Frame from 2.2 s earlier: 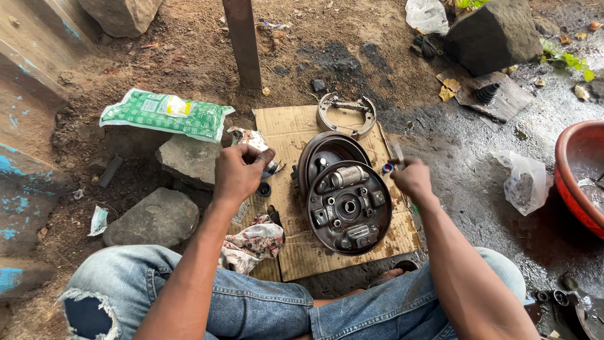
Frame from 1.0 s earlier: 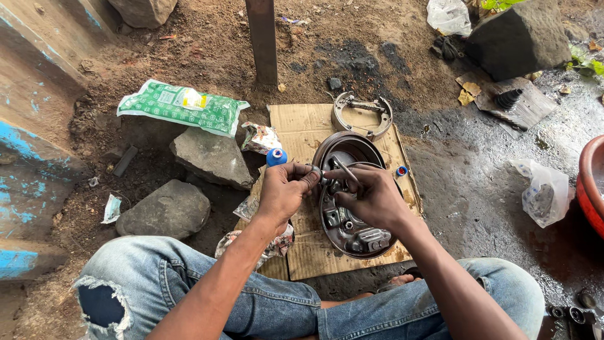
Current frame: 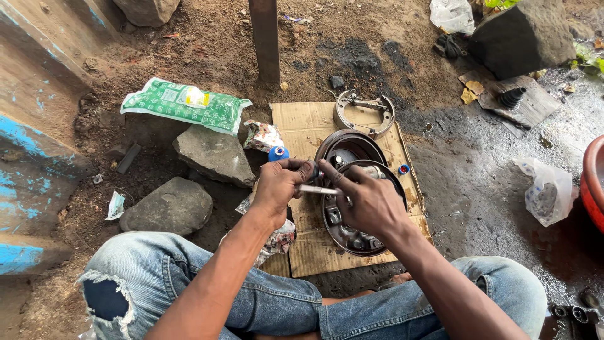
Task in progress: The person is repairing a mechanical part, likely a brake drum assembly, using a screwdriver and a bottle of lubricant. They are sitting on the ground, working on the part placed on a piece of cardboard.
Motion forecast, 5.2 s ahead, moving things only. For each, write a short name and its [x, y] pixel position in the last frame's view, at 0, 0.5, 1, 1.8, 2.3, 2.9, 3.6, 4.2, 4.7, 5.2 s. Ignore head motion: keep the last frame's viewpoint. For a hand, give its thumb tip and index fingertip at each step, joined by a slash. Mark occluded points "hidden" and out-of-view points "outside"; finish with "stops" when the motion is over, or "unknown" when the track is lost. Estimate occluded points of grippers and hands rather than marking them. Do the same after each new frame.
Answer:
green-handled screwdriver: [336, 193] [352, 181] [353, 187] [333, 197] [423, 152] [410, 173] [368, 186] [347, 192] [361, 181] [328, 206]
small metal piston with rubber seal: [312, 172] [325, 176] [330, 190] [309, 165] [303, 160] [299, 160] [318, 168] [312, 171] [333, 184] [303, 166]
left hand: [311, 164]/[313, 168] [320, 172]/[320, 171] [319, 184]/[320, 182] [307, 158]/[307, 160] [295, 153]/[296, 156] [292, 155]/[291, 158] [305, 162]/[307, 166] [302, 162]/[307, 164] [327, 181]/[324, 177] [291, 156]/[294, 160]
right hand: [340, 195]/[321, 159] [335, 198]/[325, 167] [336, 213]/[326, 196] [338, 198]/[322, 157] [418, 171]/[408, 156] [419, 190]/[404, 168] [359, 187]/[354, 168] [349, 189]/[321, 165] [341, 210]/[331, 186] [334, 199]/[307, 167]

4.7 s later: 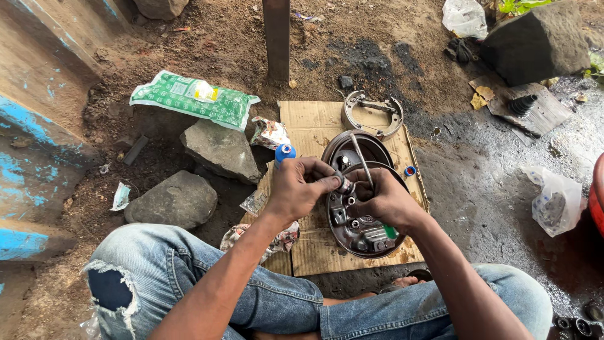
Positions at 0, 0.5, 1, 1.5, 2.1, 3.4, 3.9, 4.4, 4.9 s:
green-handled screwdriver: [371, 183] [337, 207] [346, 200] [362, 185] [349, 183] [336, 200] [285, 253] [289, 247] [300, 229]
small metal piston with rubber seal: [343, 184] [314, 165] [312, 157] [338, 185] [324, 170] [291, 139] [268, 131] [272, 134] [274, 135]
stained patterned rag: [269, 239] [269, 239] [269, 239] [269, 239] [269, 239] [269, 239] [257, 242] [258, 244] [262, 246]
left hand: [337, 182]/[335, 177] [303, 155]/[305, 159] [299, 151]/[304, 154] [330, 180]/[329, 178] [319, 170]/[317, 169] [279, 146]/[281, 143] [256, 131]/[254, 131] [263, 132]/[260, 134] [264, 133]/[264, 133]
right hand: [350, 212]/[341, 186] [344, 200]/[318, 167] [349, 196]/[329, 165] [339, 214]/[338, 185] [334, 210]/[333, 167] [325, 210]/[318, 176] [288, 249]/[284, 236] [282, 250]/[281, 244] [282, 251]/[290, 235]

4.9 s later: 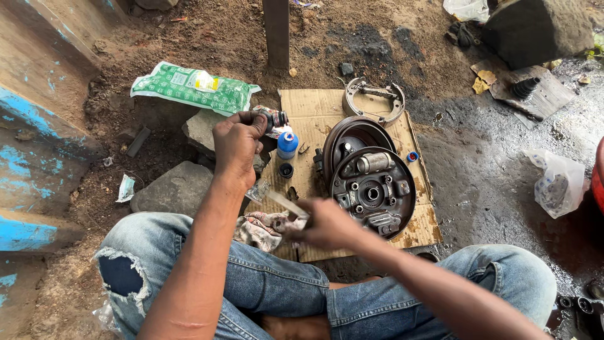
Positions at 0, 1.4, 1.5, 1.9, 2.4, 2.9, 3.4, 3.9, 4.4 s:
green-handled screwdriver: [302, 213] [429, 154] [425, 157] [423, 155] [419, 154] [411, 155] [410, 160] [410, 163] [408, 167]
small metal piston with rubber seal: [275, 119] [394, 158] [394, 158] [391, 158] [388, 159] [385, 157] hidden hidden hidden
stained patterned rag: [265, 229] [275, 222] stops
left hand: [265, 117]/[265, 118] [387, 181]/[381, 147] [386, 178]/[380, 148] [385, 176]/[379, 151] [387, 175]/[378, 155] [388, 175]/[375, 159] [376, 174]/[393, 150] [376, 169]/[383, 156] [376, 163]/[375, 159]
right hand: [285, 235]/[293, 220] [405, 145]/[406, 157] [402, 146]/[403, 158] [398, 151]/[401, 156] [392, 156]/[392, 157] [388, 159]/[386, 160] [388, 164]/[390, 162] [387, 167]/[390, 164] [388, 171]/[387, 164]

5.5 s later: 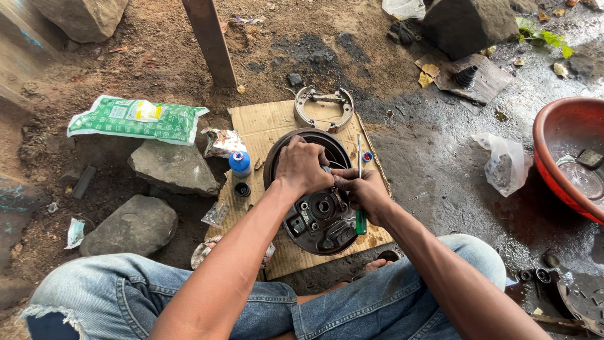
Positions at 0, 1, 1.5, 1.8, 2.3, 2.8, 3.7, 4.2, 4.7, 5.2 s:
left hand: [326, 172]/[319, 172] [322, 179]/[316, 171] [328, 184]/[312, 168] [326, 186]/[312, 165] [333, 185]/[310, 172] [333, 188]/[314, 164] [329, 191]/[317, 158] [327, 195]/[318, 163] [335, 196]/[320, 158] [329, 202]/[320, 163]

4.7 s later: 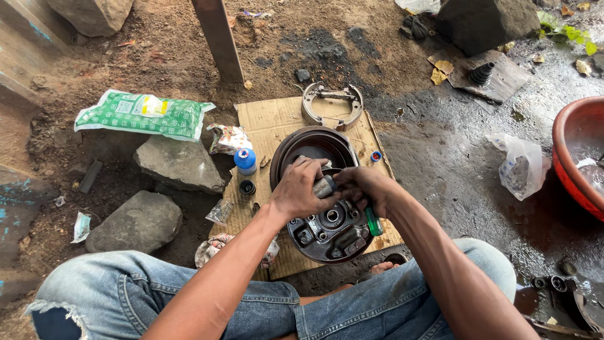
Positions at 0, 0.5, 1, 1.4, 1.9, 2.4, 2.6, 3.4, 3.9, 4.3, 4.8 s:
green-handled screwdriver: [366, 194] [362, 187] [359, 180] [355, 178] [359, 176] [362, 164] [363, 167] [363, 167] [327, 189] [334, 184] [318, 193]
stained patterned rag: [226, 252] [226, 252] [226, 252] [226, 252] [226, 252] [245, 257] [240, 266] [223, 262] stops
small clear plastic packet: [220, 212] [220, 212] [220, 212] [220, 212] [220, 212] [220, 212] [220, 212] [236, 196] [284, 200] [289, 186] [287, 188]
left hand: [339, 198]/[325, 159] [333, 204]/[324, 164] [337, 200]/[323, 172] [340, 194]/[327, 167] [336, 201]/[321, 174] [260, 250]/[250, 233] [253, 248]/[249, 242] [240, 200]/[235, 195] [282, 212]/[286, 185] [275, 191]/[269, 184] [280, 189]/[281, 186]
right hand: [339, 175]/[339, 183] [337, 175]/[336, 181] [334, 181]/[333, 178] [333, 179]/[331, 179] [335, 179]/[331, 179] [336, 171]/[344, 174] [338, 173]/[345, 176] [337, 173]/[343, 172] [296, 205]/[296, 196] [303, 190]/[304, 186] [288, 203]/[286, 193]

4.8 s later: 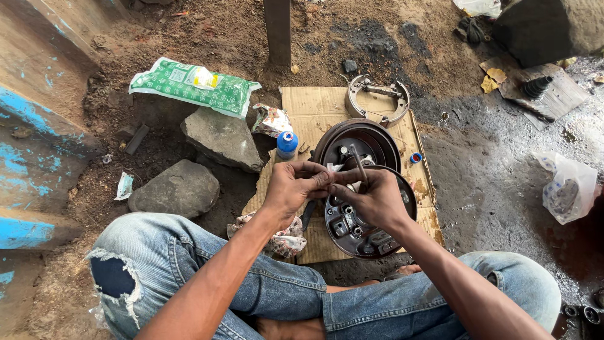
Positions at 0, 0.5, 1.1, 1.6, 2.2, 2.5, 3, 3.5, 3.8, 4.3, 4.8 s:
green-handled screwdriver: [365, 183] [360, 179] [360, 181] [364, 176] [373, 174] [370, 175] [363, 180] [373, 175] [375, 174] [373, 175] [367, 177]
left hand: [328, 175]/[328, 172] [331, 178]/[334, 178] [331, 174]/[333, 176] [330, 181]/[331, 172] [327, 184]/[317, 160] [333, 185]/[327, 170] [333, 186]/[329, 185] [332, 184]/[327, 181] [332, 182]/[328, 179] [336, 182]/[334, 176] [333, 184]/[333, 184]
right hand: [334, 189]/[333, 179] [337, 180]/[334, 182] [337, 180]/[334, 182] [340, 179]/[336, 175] [342, 181]/[340, 173] [341, 184]/[339, 182] [340, 187]/[338, 183] [342, 184]/[345, 174] [343, 185]/[342, 175] [343, 178]/[345, 181] [340, 182]/[340, 185]

